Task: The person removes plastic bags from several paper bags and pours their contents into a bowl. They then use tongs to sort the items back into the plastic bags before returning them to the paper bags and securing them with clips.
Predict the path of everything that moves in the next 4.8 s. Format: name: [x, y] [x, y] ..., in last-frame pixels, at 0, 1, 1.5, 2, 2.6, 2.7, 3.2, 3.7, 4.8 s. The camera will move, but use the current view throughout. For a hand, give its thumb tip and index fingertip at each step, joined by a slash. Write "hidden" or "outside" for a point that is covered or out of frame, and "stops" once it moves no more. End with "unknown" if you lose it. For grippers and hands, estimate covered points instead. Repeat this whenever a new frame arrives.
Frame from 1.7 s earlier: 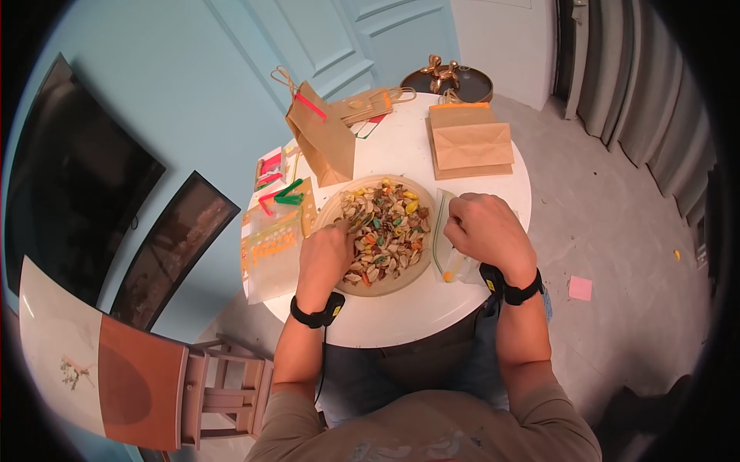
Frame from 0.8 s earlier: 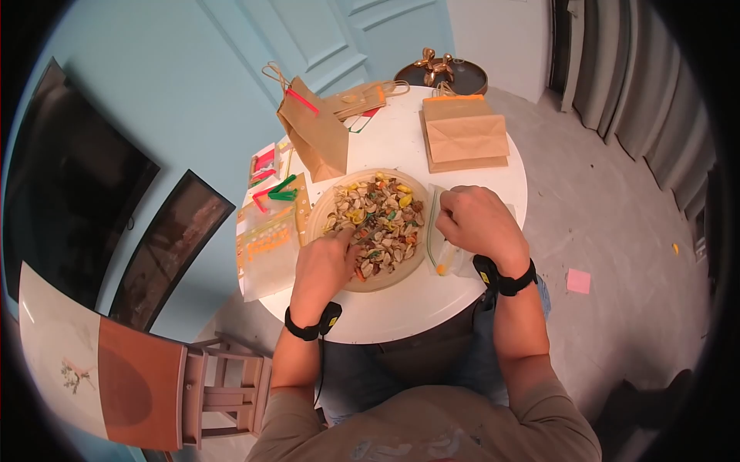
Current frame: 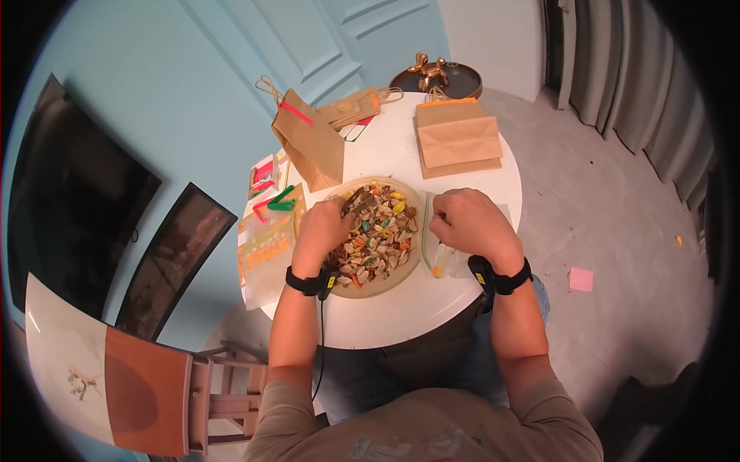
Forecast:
metal tongs: [356, 204] [384, 243] [335, 240] [341, 240] [346, 236] [346, 237] [356, 236] [381, 245] [333, 247]
left hand: [351, 216]/[342, 209] [379, 260]/[373, 237] [337, 252]/[330, 239] [337, 251]/[330, 239] [340, 246]/[336, 239] [338, 247]/[334, 241] [344, 248]/[339, 241] [371, 261]/[371, 239] [334, 261]/[326, 250]
right hand: [439, 218]/[448, 221] [435, 217]/[442, 219] [434, 221]/[443, 223] [433, 221]/[441, 221] [432, 221]/[441, 224] [432, 220]/[441, 223] [431, 220]/[441, 223] [435, 217]/[441, 218] [426, 221]/[433, 224]

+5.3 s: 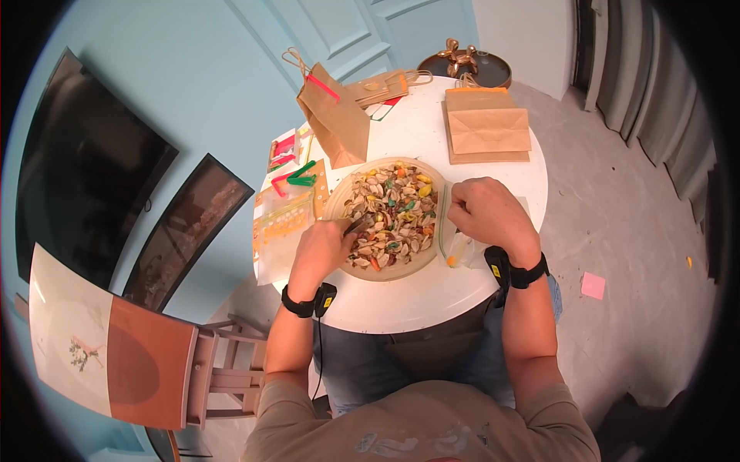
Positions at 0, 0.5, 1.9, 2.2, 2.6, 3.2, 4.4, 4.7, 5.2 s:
metal tongs: [355, 224] [364, 216] [354, 204] [350, 209] [356, 207] [357, 202] [343, 229] stops
left hand: [354, 235]/[349, 231] [356, 231]/[353, 219] [352, 215]/[347, 209] [356, 221]/[349, 210] [351, 218]/[348, 209] [350, 214]/[347, 204] [343, 244]/[335, 232] [345, 239]/[340, 230] [338, 237]/[335, 228]

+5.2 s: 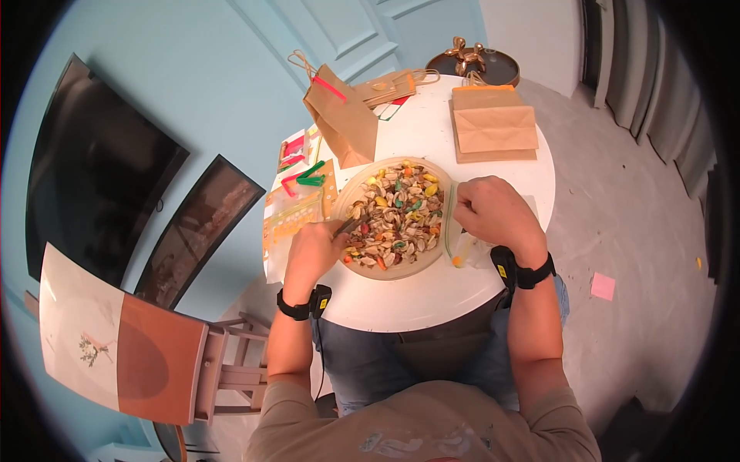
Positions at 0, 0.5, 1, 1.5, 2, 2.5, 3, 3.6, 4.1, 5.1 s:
metal tongs: [350, 224] [415, 217] [368, 225] [374, 224] [374, 223] [368, 221] [414, 219] [377, 247] [375, 243] [429, 217]
left hand: [345, 236]/[342, 227] [404, 234]/[402, 218] [361, 241]/[357, 228] [374, 239]/[367, 231] [373, 235]/[370, 227] [362, 233]/[359, 226] [405, 237]/[401, 213] [381, 262]/[372, 244] [373, 254]/[371, 240] [424, 237]/[422, 218]

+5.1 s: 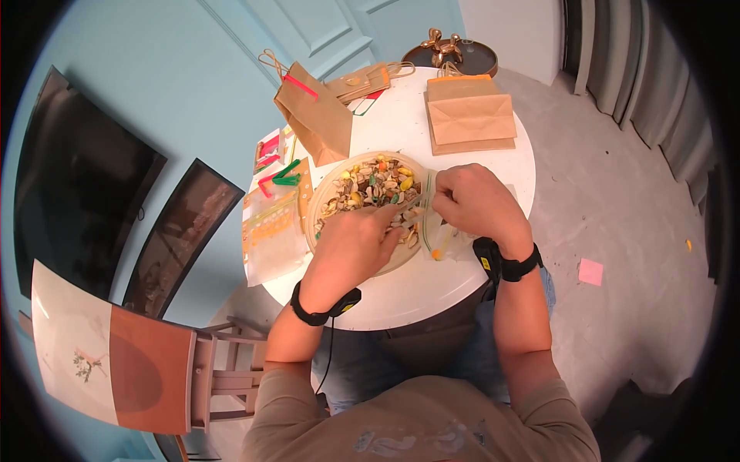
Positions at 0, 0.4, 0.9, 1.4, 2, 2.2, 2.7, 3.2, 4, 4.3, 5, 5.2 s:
metal tongs: [402, 211] [361, 225] [345, 230] [352, 230] [348, 226] [356, 217] [380, 213] [333, 266] [347, 246] [349, 243] [357, 228] [389, 217]
left hand: [398, 233]/[395, 213] [355, 244]/[350, 221] [344, 248]/[337, 230] [347, 244]/[343, 230] [339, 238]/[337, 228] [345, 231]/[344, 218] [369, 234]/[362, 211] [330, 281]/[323, 261] [342, 261]/[337, 250] [340, 258]/[337, 252] [345, 245]/[340, 229] [378, 235]/[373, 214]

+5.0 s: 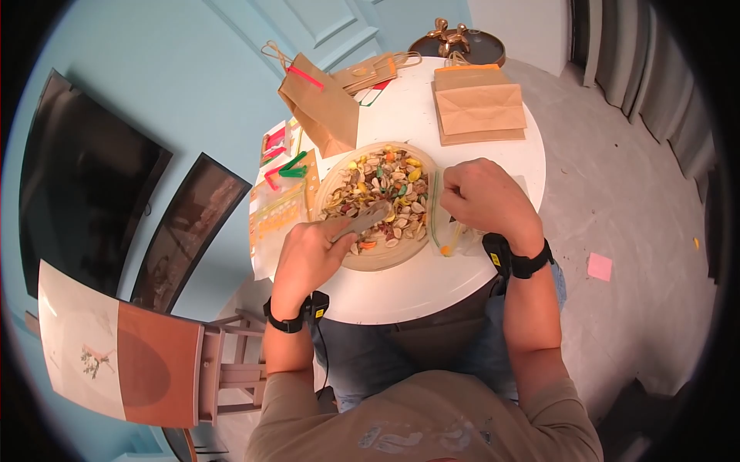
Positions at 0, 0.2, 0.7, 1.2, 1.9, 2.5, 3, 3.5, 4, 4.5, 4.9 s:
metal tongs: [364, 221] [396, 209] [337, 204] [334, 225] [345, 224] [343, 217] [394, 197] [337, 189] [328, 214] [331, 215] [335, 215]
left hand: [351, 239]/[347, 222] [385, 229]/[380, 206] [336, 219]/[326, 205] [328, 236]/[322, 232] [341, 234]/[337, 228] [335, 229]/[331, 218] [382, 214]/[379, 197] [333, 204]/[325, 197] [322, 224]/[317, 226] [336, 226]/[327, 220] [333, 225]/[329, 220]

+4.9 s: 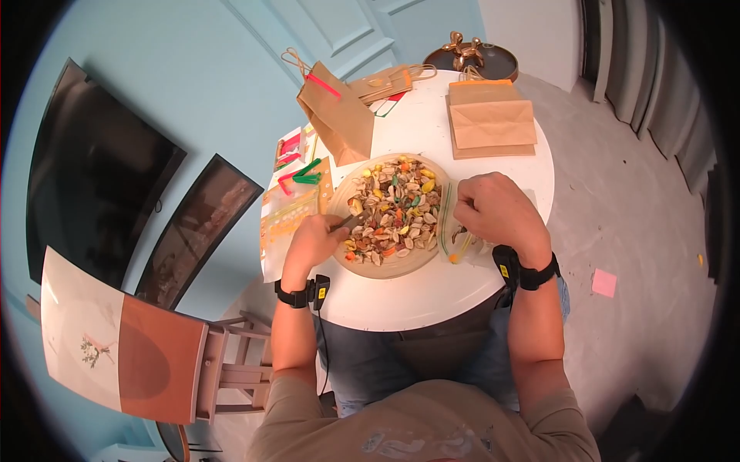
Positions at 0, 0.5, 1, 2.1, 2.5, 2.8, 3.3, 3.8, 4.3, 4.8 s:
metal tongs: [348, 222] [357, 219] [417, 222] [358, 212] [359, 214] [359, 215] [374, 209] [383, 215] [354, 222] [357, 218]
left hand: [346, 232]/[342, 227] [350, 231]/[347, 223] [409, 239]/[402, 224] [356, 222]/[349, 214] [356, 224]/[353, 215] [352, 227]/[350, 217] [365, 223]/[363, 209] [379, 233]/[370, 215] [358, 234]/[353, 227] [351, 230]/[349, 222]

